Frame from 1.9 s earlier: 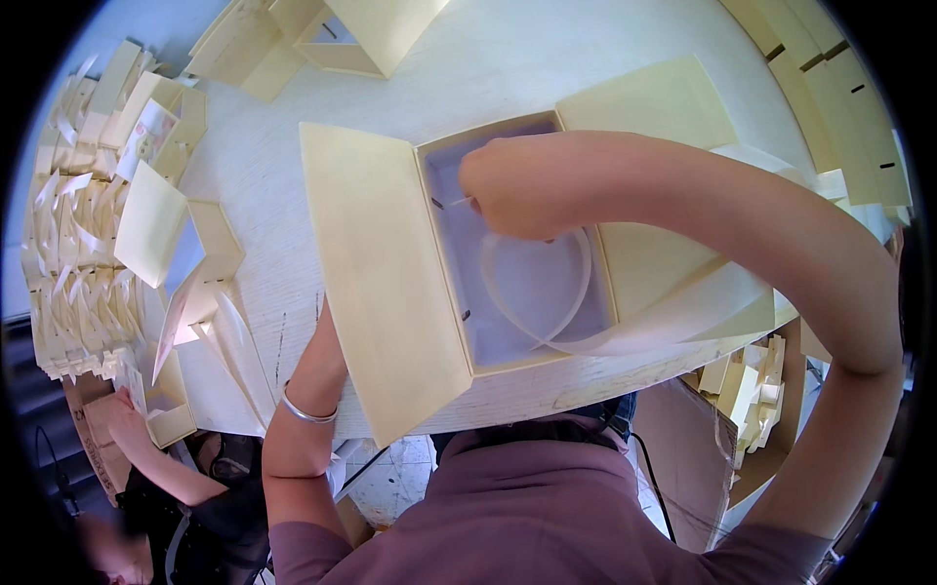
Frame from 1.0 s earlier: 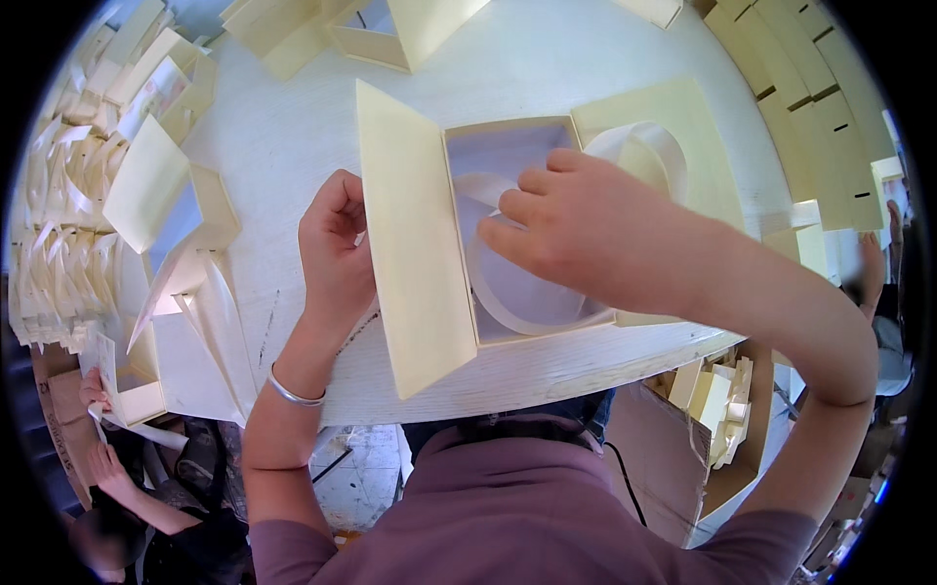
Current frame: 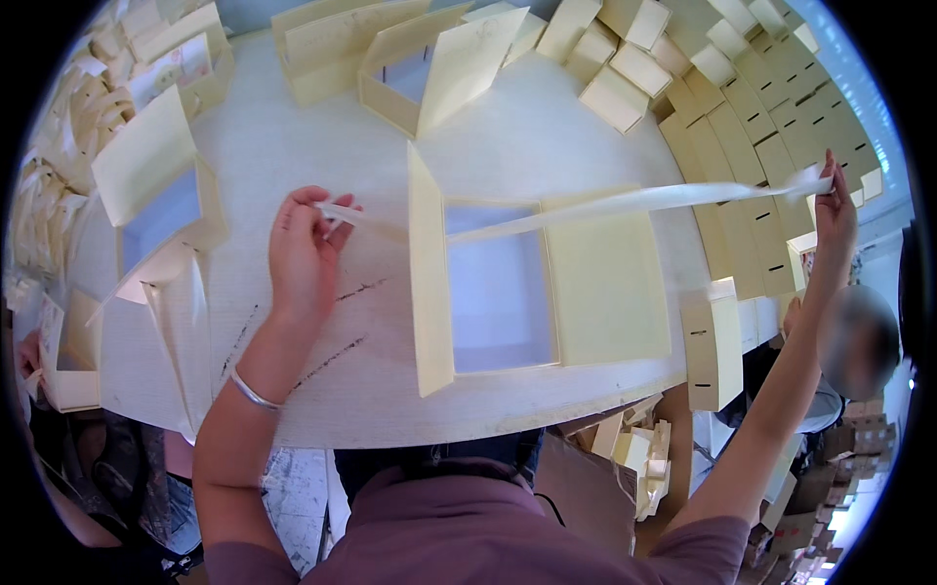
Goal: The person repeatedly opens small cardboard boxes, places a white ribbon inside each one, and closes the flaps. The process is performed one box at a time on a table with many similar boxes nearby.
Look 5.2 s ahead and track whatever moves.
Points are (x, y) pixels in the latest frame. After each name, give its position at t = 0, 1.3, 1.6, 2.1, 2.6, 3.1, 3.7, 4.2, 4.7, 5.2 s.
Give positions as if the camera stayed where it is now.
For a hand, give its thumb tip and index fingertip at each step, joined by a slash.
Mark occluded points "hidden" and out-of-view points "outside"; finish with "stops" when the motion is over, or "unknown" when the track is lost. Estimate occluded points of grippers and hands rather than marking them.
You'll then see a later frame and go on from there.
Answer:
cream gift box with floral lid: (498, 285) (474, 287) (468, 288) (462, 289) (460, 285) (464, 284) hidden hidden (464, 266) (467, 252)
white satin ribbon: (586, 209) (600, 182) (596, 182) (593, 179) (589, 176) (583, 176) (582, 178) (588, 172) (606, 171) (318, 286)
left hand: (317, 212)/(323, 194) (401, 324)/(403, 266) (383, 336)/(388, 285) (374, 343)/(382, 302) (368, 352)/(378, 309) (381, 355)/(393, 313) unknown
right hand: (837, 174)/(829, 157) (507, 325)/(506, 327) (492, 332)/(499, 338) (498, 333)/(505, 340) (500, 327)/(500, 328) (472, 329)/(474, 330) (501, 331)/(506, 337) (480, 325)/(478, 331) (454, 355)/(454, 338) (504, 354)/(517, 315)

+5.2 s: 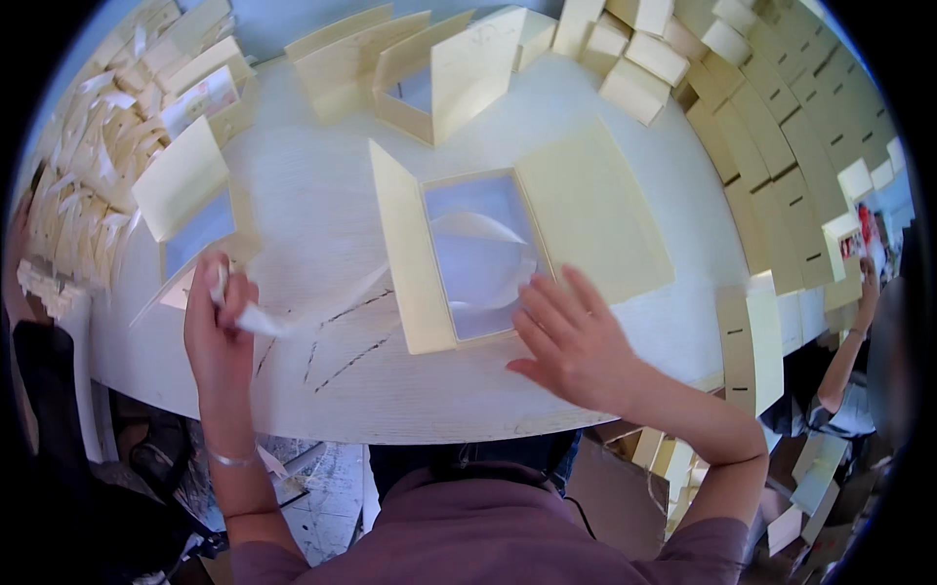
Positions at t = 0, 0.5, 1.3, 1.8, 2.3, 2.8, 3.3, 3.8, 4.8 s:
cream gift box with floral lid: (483, 256) (300, 274) (217, 208) stops
white satin ribbon: (351, 292) (225, 402) (216, 332) stops
cream gift box with floral lid: (534, 37) (534, 37) (534, 37) (507, 22) (635, 102) (517, 272) (443, 313) (395, 316) (495, 303)
white satin ribbon: hidden hidden hidden hidden hidden hidden hidden (458, 307) (493, 322)
left hand: (204, 270)/(219, 278) (154, 460)/(165, 464) unknown
right hand: (526, 357)/(537, 318) (379, 295)/(376, 259) (544, 96)/(552, 64) (532, 45)/(536, 44) (701, 100)/(694, 111) (533, 180)/(524, 184) (488, 196)/(498, 185) (492, 131)/(493, 175) (501, 248)/(493, 249)

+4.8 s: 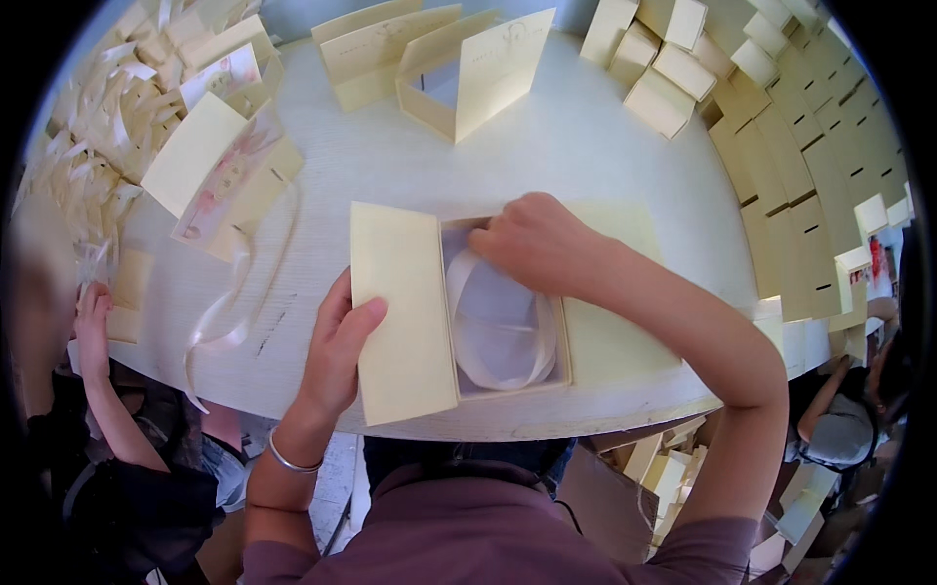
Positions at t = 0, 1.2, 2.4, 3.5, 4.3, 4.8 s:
cream gift box with floral lid: (505, 304) (544, 301) (509, 307) (478, 289) (469, 283) (470, 284)
white satin ribbon: (501, 322) (523, 326) (528, 316) (591, 218) (602, 218) (598, 213)
left hand: (377, 300)/(391, 268) (360, 275)/(373, 232) (380, 254)/(388, 239) (336, 248)/(342, 236) (388, 374)/(381, 334) (382, 373)/(377, 333)
right hand: (514, 248)/(506, 249) (503, 264)/(510, 263) (497, 274)/(489, 243) (673, 162)/(618, 158) (479, 319)/(491, 329) (469, 333)/(473, 341)

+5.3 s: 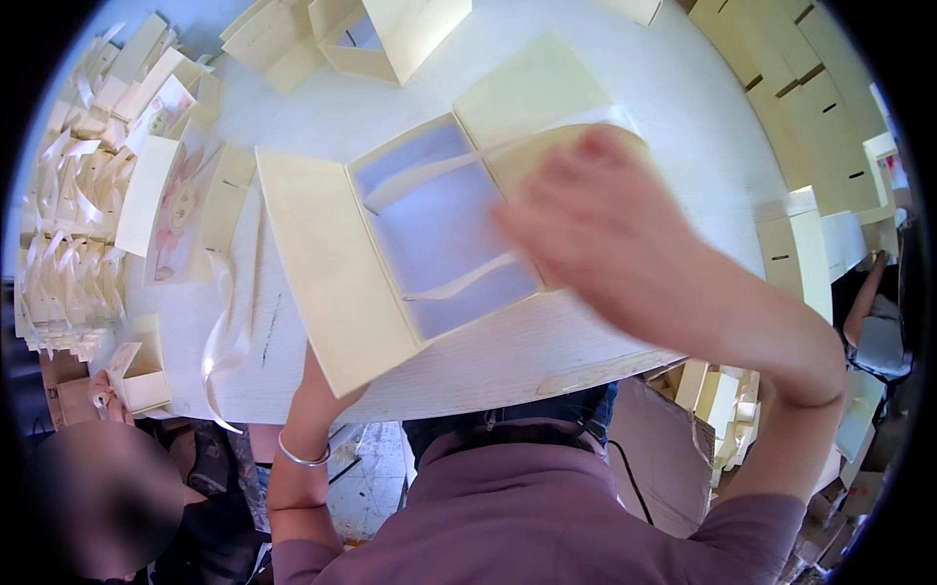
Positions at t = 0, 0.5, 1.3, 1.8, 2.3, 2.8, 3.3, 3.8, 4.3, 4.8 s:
cream gift box with floral lid: (442, 227) (396, 241) (233, 242) (230, 234) stops
white satin ribbon: (564, 124) (449, 219) (234, 400) (228, 361) stops
cream gift box with floral lid: hidden hidden outside outside outside (478, 161) (424, 262) (452, 277) (512, 244) (491, 254)
left hand: (389, 337)/(378, 303) (317, 294)/(321, 278) (221, 485)/(220, 481) (382, 374)/(371, 361) (377, 367)/(368, 358) (393, 379)/(376, 362) (364, 287)/(328, 238) (406, 326)/(383, 297) (446, 307)/(457, 209) (395, 293)/(422, 235)
right hand: (566, 233)/(523, 219) (583, 230)/(509, 118) (288, 255)/(248, 223) outside outside (550, 265)/(486, 275) (520, 346)/(491, 262) (535, 316)/(512, 250) (547, 230)/(551, 148) (475, 149)/(490, 140)

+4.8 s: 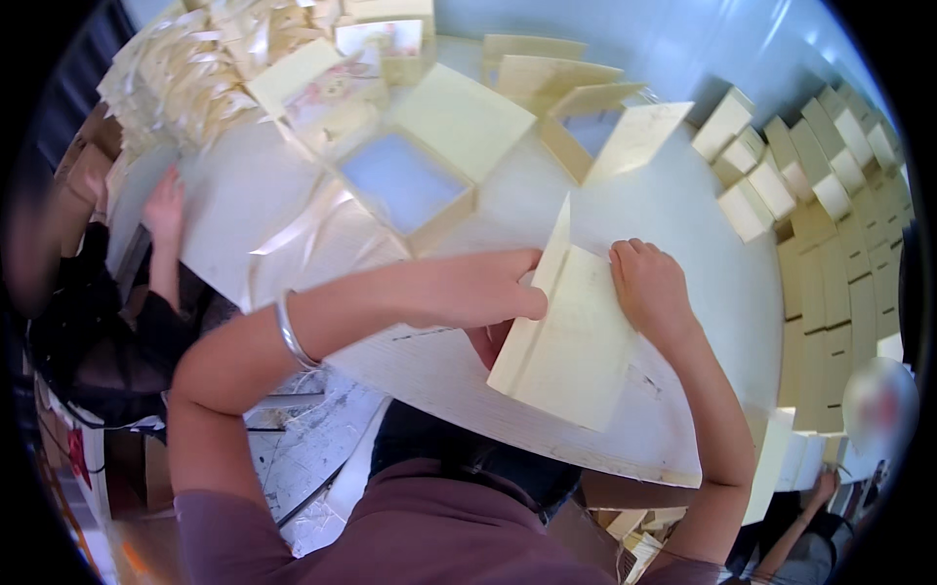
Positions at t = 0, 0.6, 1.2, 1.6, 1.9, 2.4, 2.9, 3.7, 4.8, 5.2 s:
cream gift box with floral lid: (574, 336) (563, 337) (569, 342) (580, 342) (580, 342) (580, 342) (580, 342) (540, 356) (550, 329) (556, 314)
white satin ribbon: hidden (560, 335) (557, 330) (664, 278) (659, 312) (711, 227) (657, 283) (673, 265) (652, 256) (722, 274)
left hand: (551, 318)/(561, 295) (457, 342)/(471, 313) (466, 317)/(464, 257) (602, 362)/(626, 281) (621, 147)/(662, 172) (523, 65)/(536, 65) (601, 275)/(602, 256) (468, 319)/(467, 297) unknown
right hand: (604, 263)/(614, 263) (686, 270)/(683, 239) (552, 353)/(569, 344) (656, 258)/(641, 278) (641, 343)/(631, 334) (760, 275)/(760, 264) (656, 206)/(627, 196) (582, 310)/(575, 311) (605, 340)/(578, 296) (879, 354)/(878, 278)

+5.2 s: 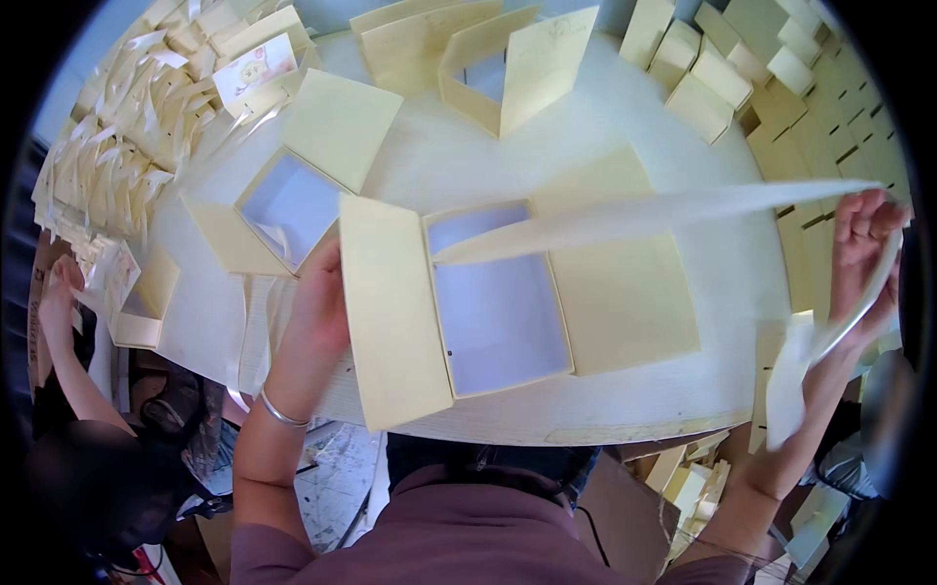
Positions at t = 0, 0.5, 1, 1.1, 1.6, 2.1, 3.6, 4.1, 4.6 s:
cream gift box with floral lid: (498, 300) (534, 301) (513, 308) (513, 308) (526, 307) (529, 305) (548, 280) (477, 289) (295, 174)
white satin ribbon: (688, 208) (731, 197) (667, 260) (646, 278) (650, 269) (652, 269) (638, 211) (301, 366) (234, 289)
left hand: (353, 246)/(389, 235) (413, 238)/(436, 245) (341, 294)/(340, 286) (358, 323)/(353, 298) (444, 378)/(447, 340) (442, 371)/(449, 344) (399, 306)/(405, 290) (181, 375)/(188, 385) (214, 383)/(177, 376)
right hand: (903, 261)/(883, 165) (884, 175)/(875, 159) unknown

